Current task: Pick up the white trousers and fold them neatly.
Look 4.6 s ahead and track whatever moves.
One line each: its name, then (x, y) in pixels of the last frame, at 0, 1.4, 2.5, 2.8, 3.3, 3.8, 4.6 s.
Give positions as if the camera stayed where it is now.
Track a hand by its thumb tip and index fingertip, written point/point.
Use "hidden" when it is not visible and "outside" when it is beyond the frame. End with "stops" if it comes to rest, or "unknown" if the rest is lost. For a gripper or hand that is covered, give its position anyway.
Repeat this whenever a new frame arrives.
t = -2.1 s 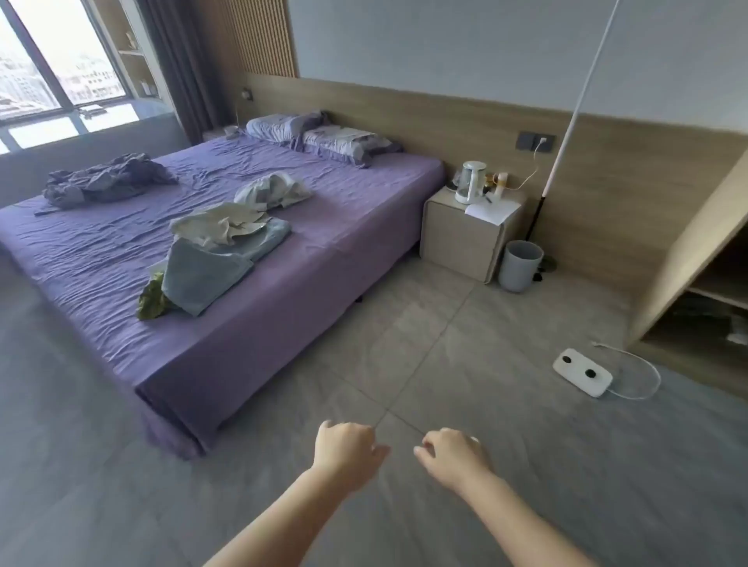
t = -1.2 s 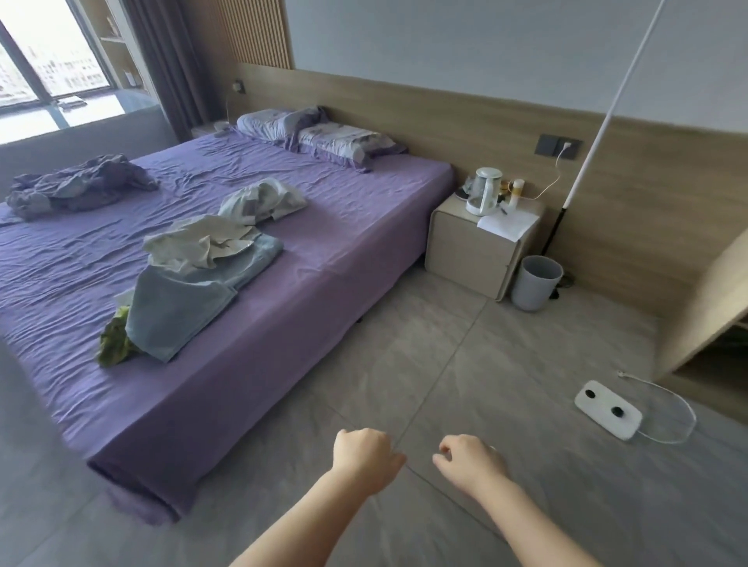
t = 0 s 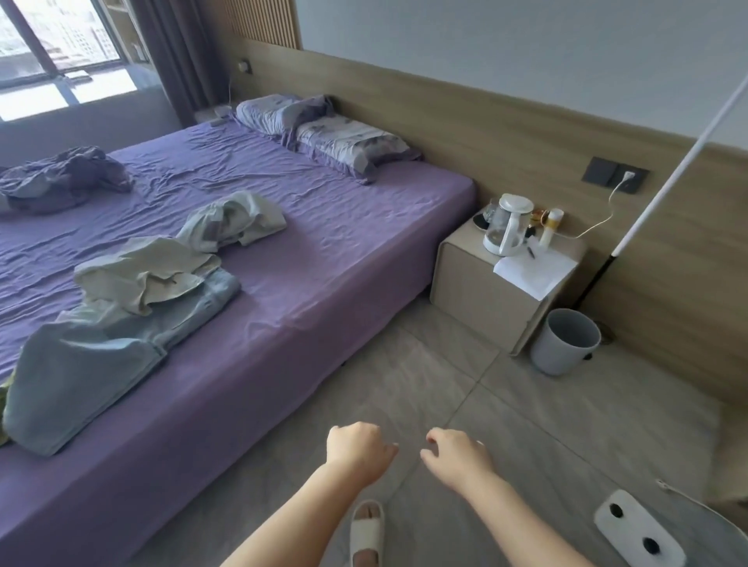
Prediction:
left hand: (392, 439)/(371, 449) (395, 256)/(385, 270) (323, 224)/(317, 236) (313, 209)/(308, 221) (286, 204)/(281, 217) (235, 197)/(228, 205) (221, 218)/(212, 214)
right hand: (424, 445)/(426, 436) (416, 251)/(415, 251) (338, 217)/(341, 221) (323, 202)/(324, 206) (294, 200)/(296, 205) (241, 195)/(240, 196) (234, 205)/(223, 204)

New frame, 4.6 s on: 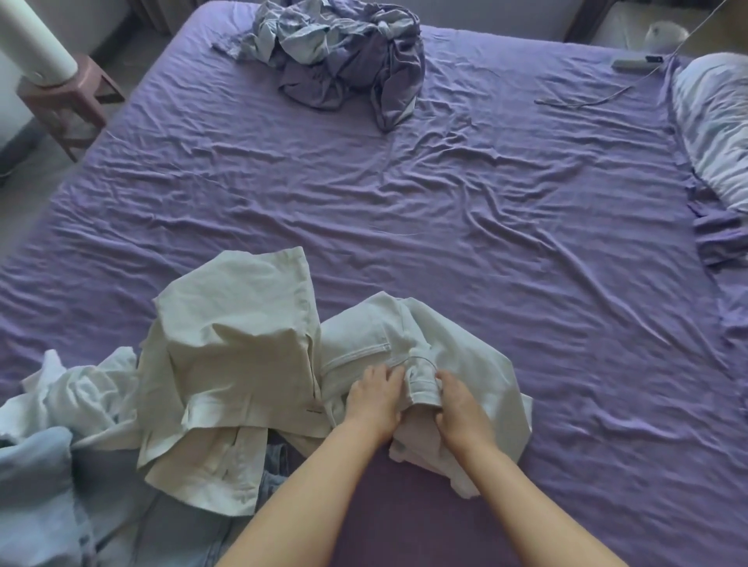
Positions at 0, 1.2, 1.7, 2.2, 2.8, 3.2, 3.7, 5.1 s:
white trousers: (423, 374) outside hidden hidden hidden hidden hidden hidden

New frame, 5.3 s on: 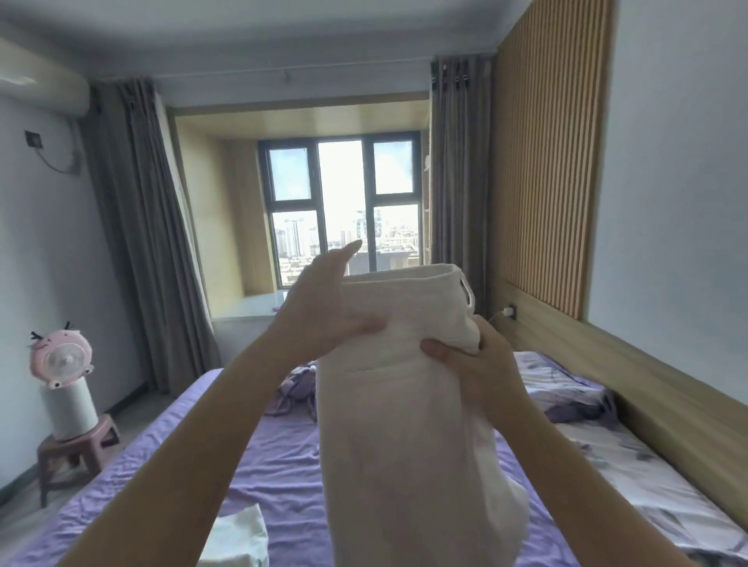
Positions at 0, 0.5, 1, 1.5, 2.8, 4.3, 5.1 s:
white trousers: (411, 421) (360, 473) (383, 499) (399, 524) (608, 506) outside outside
left hand: (388, 317)/(364, 246) (368, 365)/(351, 358) (371, 419)/(400, 351) (397, 446)/(376, 419) (567, 398)/(516, 379) outside outside
right hand: (421, 346)/(440, 332) (369, 432)/(380, 396) (364, 448)/(375, 442) (447, 494)/(448, 480) (691, 379)/(688, 389) outside outside

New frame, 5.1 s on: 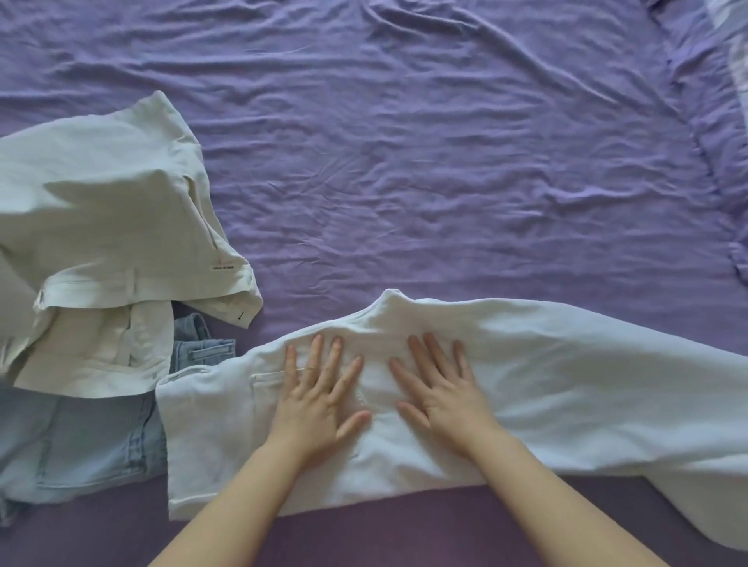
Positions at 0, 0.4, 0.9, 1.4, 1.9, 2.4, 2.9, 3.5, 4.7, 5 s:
white trousers: (497, 392) (497, 392) (551, 395) (641, 420) (506, 414) (463, 389) (459, 403) (535, 404) (560, 379) (514, 378)
left hand: (367, 410)/(354, 359) (520, 425)/(505, 369) (724, 403)/(706, 352) (729, 339)/(743, 333) (455, 358)/(426, 334) (292, 389)/(253, 361) (563, 365)/(563, 325) outside/(727, 397) (670, 369)/(664, 353) (535, 316)/(527, 292)
right hand: (402, 408)/(398, 366) (567, 409)/(547, 372) (734, 375)/(726, 362) (742, 330)/(746, 293) (466, 408)/(471, 346) (394, 447)/(381, 399) (641, 426)/(640, 372) outside/(744, 391) outside (726, 313)/(732, 279)

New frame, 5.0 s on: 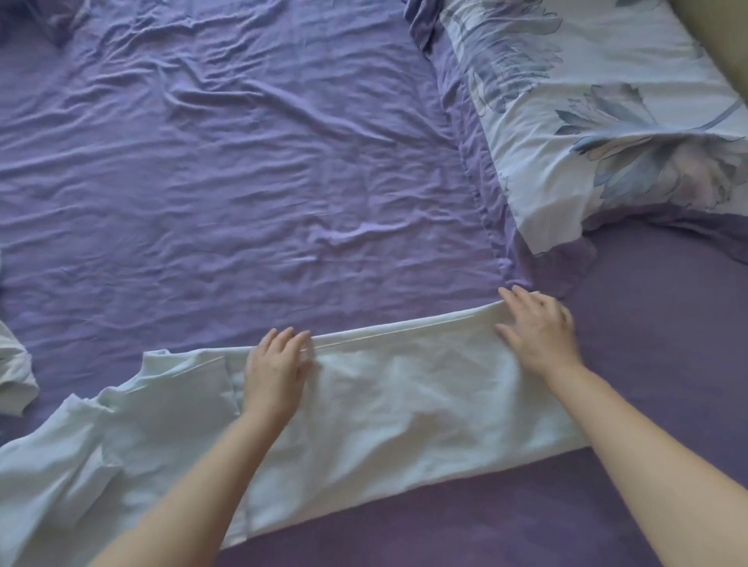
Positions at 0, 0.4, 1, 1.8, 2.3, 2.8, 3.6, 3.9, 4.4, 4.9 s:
white trousers: (275, 433) (276, 432) (276, 432) (267, 425) (178, 462) (202, 456) (385, 405) (399, 405) (330, 402) (293, 423)
left hand: (304, 363)/(301, 338) (320, 349)/(310, 316) (354, 428)/(315, 378) (47, 495)/(42, 490) (16, 479)/(40, 451) (317, 351)/(330, 367) (566, 293)/(553, 290) (536, 282)/(528, 279) (480, 330)/(494, 306) (429, 436)/(395, 366)
right hand: (500, 331)/(505, 294) (490, 328)/(493, 295) (479, 414)/(493, 364) (105, 500)/(109, 460) (107, 420)/(113, 410) (318, 333)/(332, 298) (633, 414)/(655, 407) (617, 418)/(619, 421) (594, 425)/(593, 396) (447, 368)/(459, 318)

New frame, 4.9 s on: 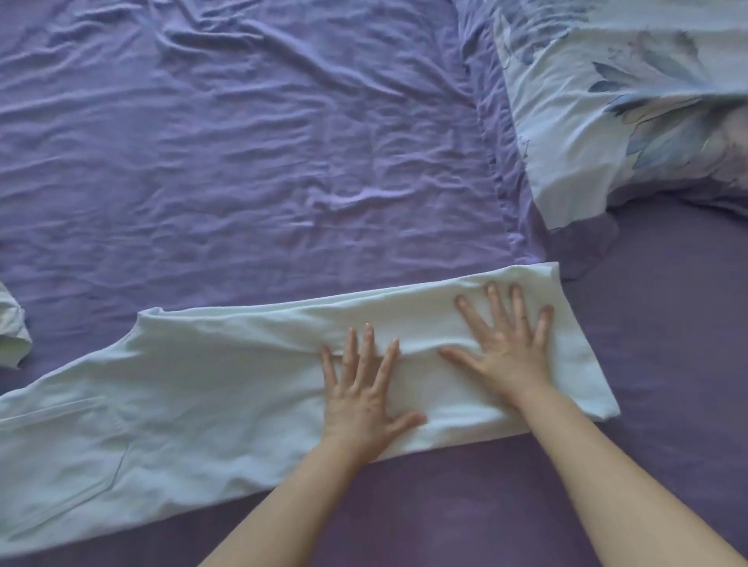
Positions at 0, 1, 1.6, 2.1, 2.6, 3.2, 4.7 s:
white trousers: (286, 392) (286, 392) (286, 392) (177, 413) (85, 440) (223, 410) (339, 383)
left hand: (422, 414)/(391, 342) (286, 438)/(268, 375) (171, 454)/(166, 411) outside outside (62, 459)/(34, 402) (238, 400)/(217, 354)
right hand: (444, 347)/(462, 295) (319, 403)/(328, 361) (175, 439)/(190, 392) (30, 499)/(72, 453) outside (130, 404)/(78, 339) (277, 377)/(296, 329)

